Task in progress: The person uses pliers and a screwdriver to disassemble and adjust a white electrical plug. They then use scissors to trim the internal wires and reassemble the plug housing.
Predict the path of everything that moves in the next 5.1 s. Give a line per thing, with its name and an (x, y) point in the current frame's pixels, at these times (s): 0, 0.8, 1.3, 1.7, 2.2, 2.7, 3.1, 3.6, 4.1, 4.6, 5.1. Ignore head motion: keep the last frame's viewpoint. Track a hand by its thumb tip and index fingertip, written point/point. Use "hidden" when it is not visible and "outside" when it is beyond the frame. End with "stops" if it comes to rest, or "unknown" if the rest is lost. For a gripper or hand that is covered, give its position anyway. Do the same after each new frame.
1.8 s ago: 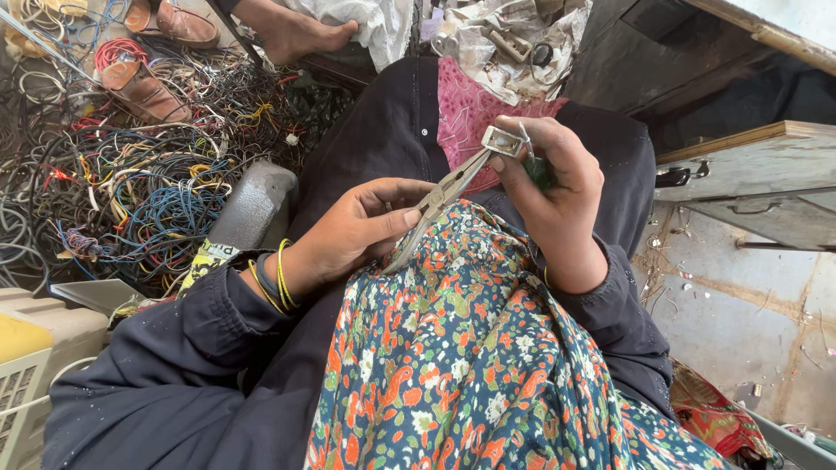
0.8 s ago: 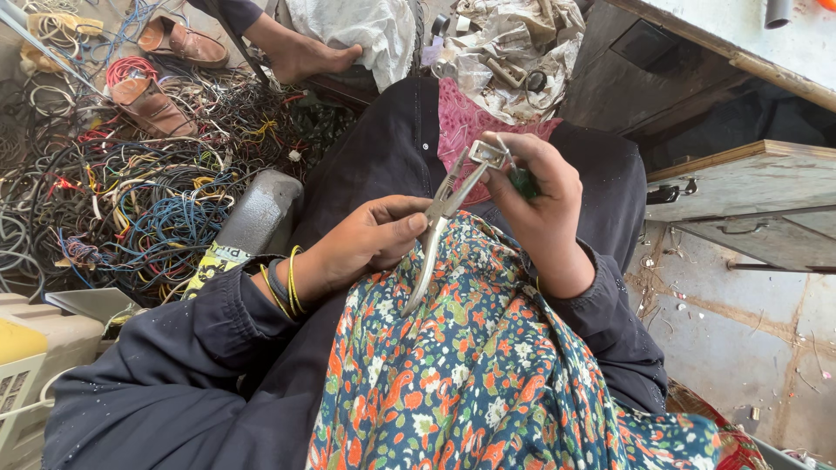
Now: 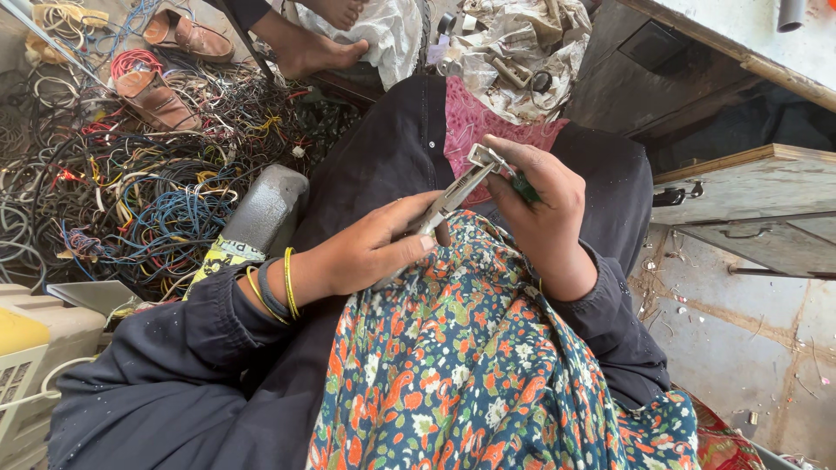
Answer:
metal long-nose pliers: (443, 208) (439, 203) (437, 202) (435, 193) (443, 201) (442, 207) (447, 211) (449, 210) (416, 166) (399, 147) (391, 145)
green-handled screwdriver: (520, 184) (504, 183) (517, 185) (510, 186) (504, 190) (506, 189) (499, 182) (536, 164) (516, 163) (490, 157) (473, 133)
small white plug housing: (485, 158) (470, 155) (484, 158) (477, 158) (470, 164) (468, 165) (472, 174) (496, 160) (468, 115) (446, 101) (436, 108)
left hand: (427, 244)/(454, 199) (435, 230)/(450, 205) (432, 231)/(454, 212) (428, 221)/(449, 205) (439, 226)/(458, 203) (446, 226)/(466, 205) (451, 235)/(459, 212) (456, 235)/(463, 217) (426, 195)/(423, 175) (406, 180)/(398, 158) (394, 178)/(380, 147)
right hand: (485, 176)/(493, 140) (478, 175)/(481, 141) (487, 175)/(496, 144) (478, 174)/(488, 142) (478, 181)/(481, 149) (475, 181)/(477, 150) (468, 186)/(471, 151) (492, 168)/(499, 142) (491, 181)/(501, 129) (485, 173)/(479, 128) (492, 163)/(478, 126)

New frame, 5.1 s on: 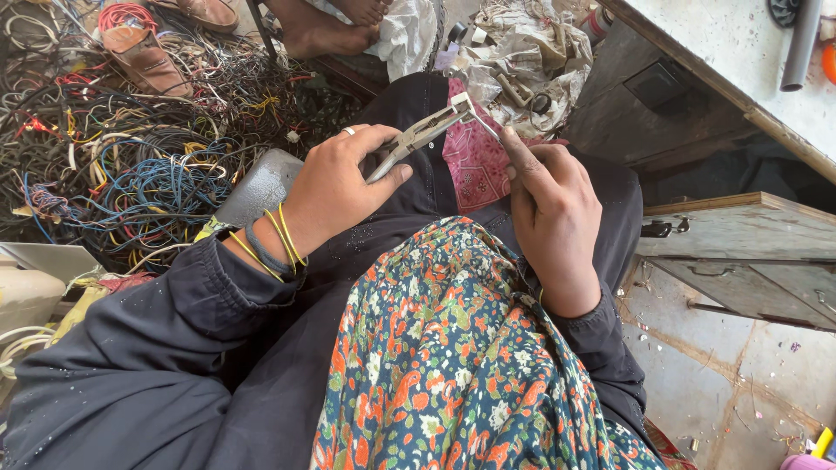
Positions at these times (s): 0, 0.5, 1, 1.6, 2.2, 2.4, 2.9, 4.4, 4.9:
metal long-nose pliers: (410, 138) (408, 143) (412, 148) (418, 174) (434, 218) (378, 116) (357, 116) stops
green-handled screwdriver: (496, 137) (496, 135) (500, 138) (496, 149) (499, 163) (466, 150) (423, 162) (421, 170) (429, 169)
small white plug housing: (462, 107) (461, 111) (458, 113) (469, 136) (392, 183) (392, 183) (410, 161) (411, 156) (410, 151)
left hand: (409, 172)/(398, 138) (407, 178)/(398, 144) (410, 185)/(397, 149) (400, 214)/(417, 187) (413, 241)/(419, 218) (389, 155)/(387, 138) (384, 157)/(378, 137) (384, 159)/(391, 144) (385, 157)/(392, 132)
right hand: (510, 169)/(504, 130) (514, 167)/(505, 135) (515, 167)/(501, 132) (521, 173)/(504, 148) (499, 175)/(491, 153) (466, 163)/(467, 151) (412, 179)/(416, 159) (441, 193)/(429, 159) (451, 192)/(438, 159)

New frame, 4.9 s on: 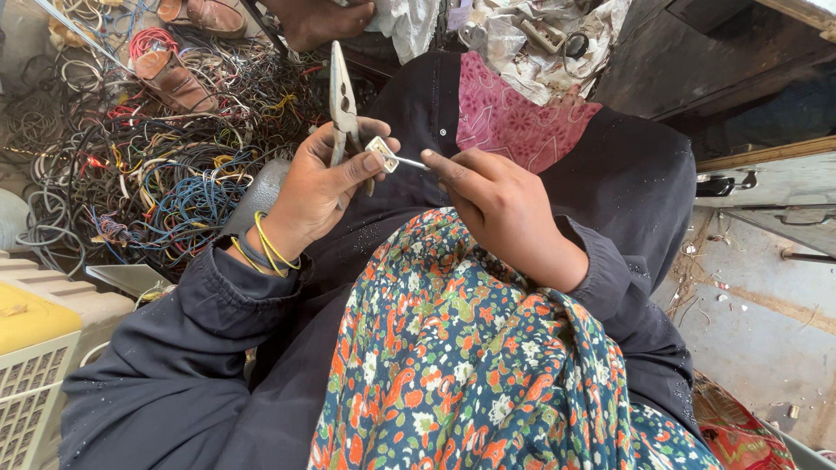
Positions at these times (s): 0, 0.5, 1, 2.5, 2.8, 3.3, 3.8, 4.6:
metal long-nose pliers: (344, 115) (333, 108) (378, 137) (430, 188) (425, 183) (383, 126) (376, 129) (390, 140)
green-handled screwdriver: (418, 164) (439, 163) (436, 175) (493, 150) (497, 145) (461, 145) (452, 151) (473, 154)
small white plug housing: (381, 154) (377, 142) (413, 172) (447, 145) (450, 142) (417, 80) (407, 85) (428, 102)
left hand: (374, 157)/(381, 129) (367, 145)/(372, 123) (403, 174)/(406, 153) (437, 205)/(447, 193) (445, 224)/(433, 202) (400, 166)/(376, 155) (395, 161)/(369, 154) (403, 177)/(380, 165)
right hand: (446, 185)/(424, 153) (443, 181)/(445, 163) (425, 194)/(423, 152) (467, 157)/(467, 132) (470, 155)/(471, 129) (460, 168)/(449, 120) (455, 174)/(444, 127) (472, 167)/(459, 125)

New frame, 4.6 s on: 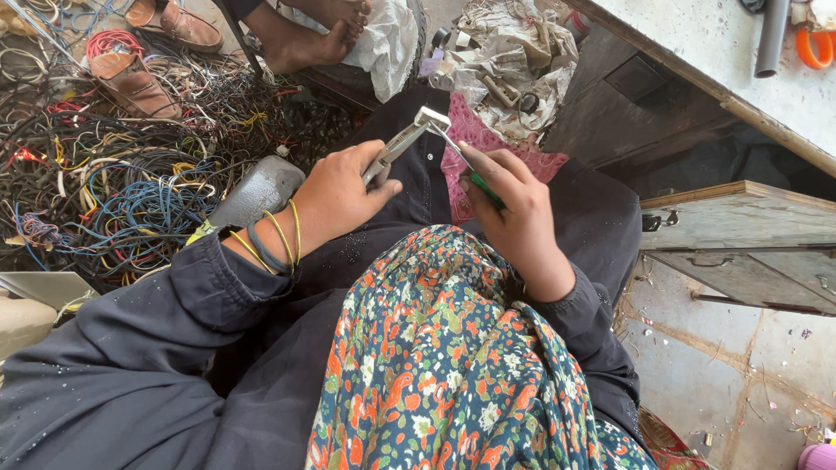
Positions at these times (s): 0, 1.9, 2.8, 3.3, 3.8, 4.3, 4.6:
metal long-nose pliers: (389, 153) hidden hidden (318, 134) (387, 123) (429, 139) (485, 48)
green-handled screwdriver: (472, 171) (480, 185) (321, 297) (441, 185) (504, 200) (530, 185) (587, 164)
small white plug housing: (432, 121) (302, 332) (367, 243) (405, 191) (451, 177) (477, 167) (535, 137)
left hand: (398, 188)/(377, 174) (366, 138)/(361, 144) unknown
right hand: (468, 184)/(463, 143) (461, 194)/(463, 186) (331, 309)/(313, 304) (404, 205)/(402, 187) (456, 198)/(467, 174) (485, 183)/(492, 159) (542, 157)/(554, 134)

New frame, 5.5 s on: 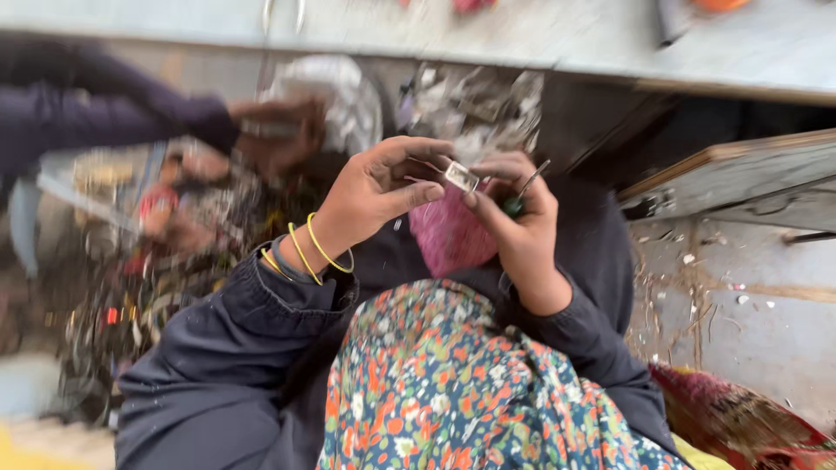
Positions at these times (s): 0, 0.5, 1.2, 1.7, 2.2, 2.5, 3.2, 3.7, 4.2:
green-handled screwdriver: (519, 197) (400, 258) (364, 287) (359, 302) (361, 305) (357, 307) (350, 320) (357, 327) (341, 311)
small white plug housing: (461, 178) (345, 245) (331, 283) (336, 296) (331, 294) (326, 300) (333, 313) (348, 326) (320, 307)
left hand: (429, 192)/(440, 149) (328, 253)/(341, 226) (303, 287)/(333, 255) (305, 296)/(342, 270) (305, 301)/(323, 275) (303, 312)/(314, 287) (328, 330)/(329, 303) (339, 340)/(344, 312) (315, 317)/(315, 287)
right hand: (467, 196)/(477, 175) (402, 268)/(392, 244) (395, 300)/(363, 274) (394, 313)/(359, 288) (395, 315)/(361, 290) (403, 321)/(362, 296) (414, 334)/(357, 312) (424, 347)/(361, 321) (407, 332)/(350, 304)

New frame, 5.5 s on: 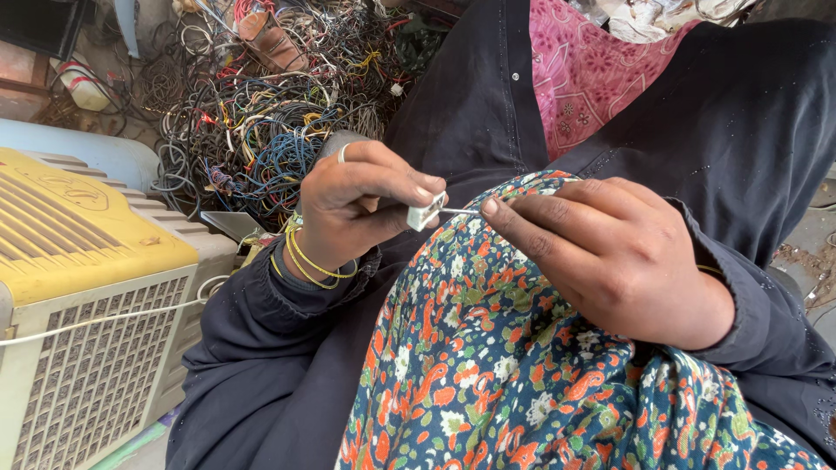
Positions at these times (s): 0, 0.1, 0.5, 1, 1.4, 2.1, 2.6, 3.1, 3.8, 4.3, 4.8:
green-handled screwdriver: (470, 211) (473, 216) (472, 209) (472, 207) (481, 192) (484, 192) (485, 193) (502, 186) (509, 166) (499, 180) (511, 191)
small white plug housing: (427, 210) (434, 220) (423, 214) (428, 203) (443, 192) (452, 194) (459, 195) (470, 178) (490, 159) (485, 171) (488, 180)
left hand: (423, 211)/(424, 194) (428, 218)/(430, 202) (427, 211)/(419, 198) (427, 204)/(422, 186) (444, 198)/(443, 168) (454, 216)/(479, 193) (455, 204)/(464, 180) (467, 196)/(480, 158) (476, 184)/(500, 130) (469, 173)/(488, 156) (480, 199)/(493, 155)
right hand: (533, 245)/(486, 204) (546, 253)/(493, 208) (530, 239)/(490, 199) (537, 245)/(491, 197) (542, 235)/(500, 183) (533, 230)/(497, 194) (536, 219)/(497, 186) (535, 203)/(502, 174) (537, 193)/(517, 159) (533, 210)/(514, 173) (537, 218)/(522, 183)

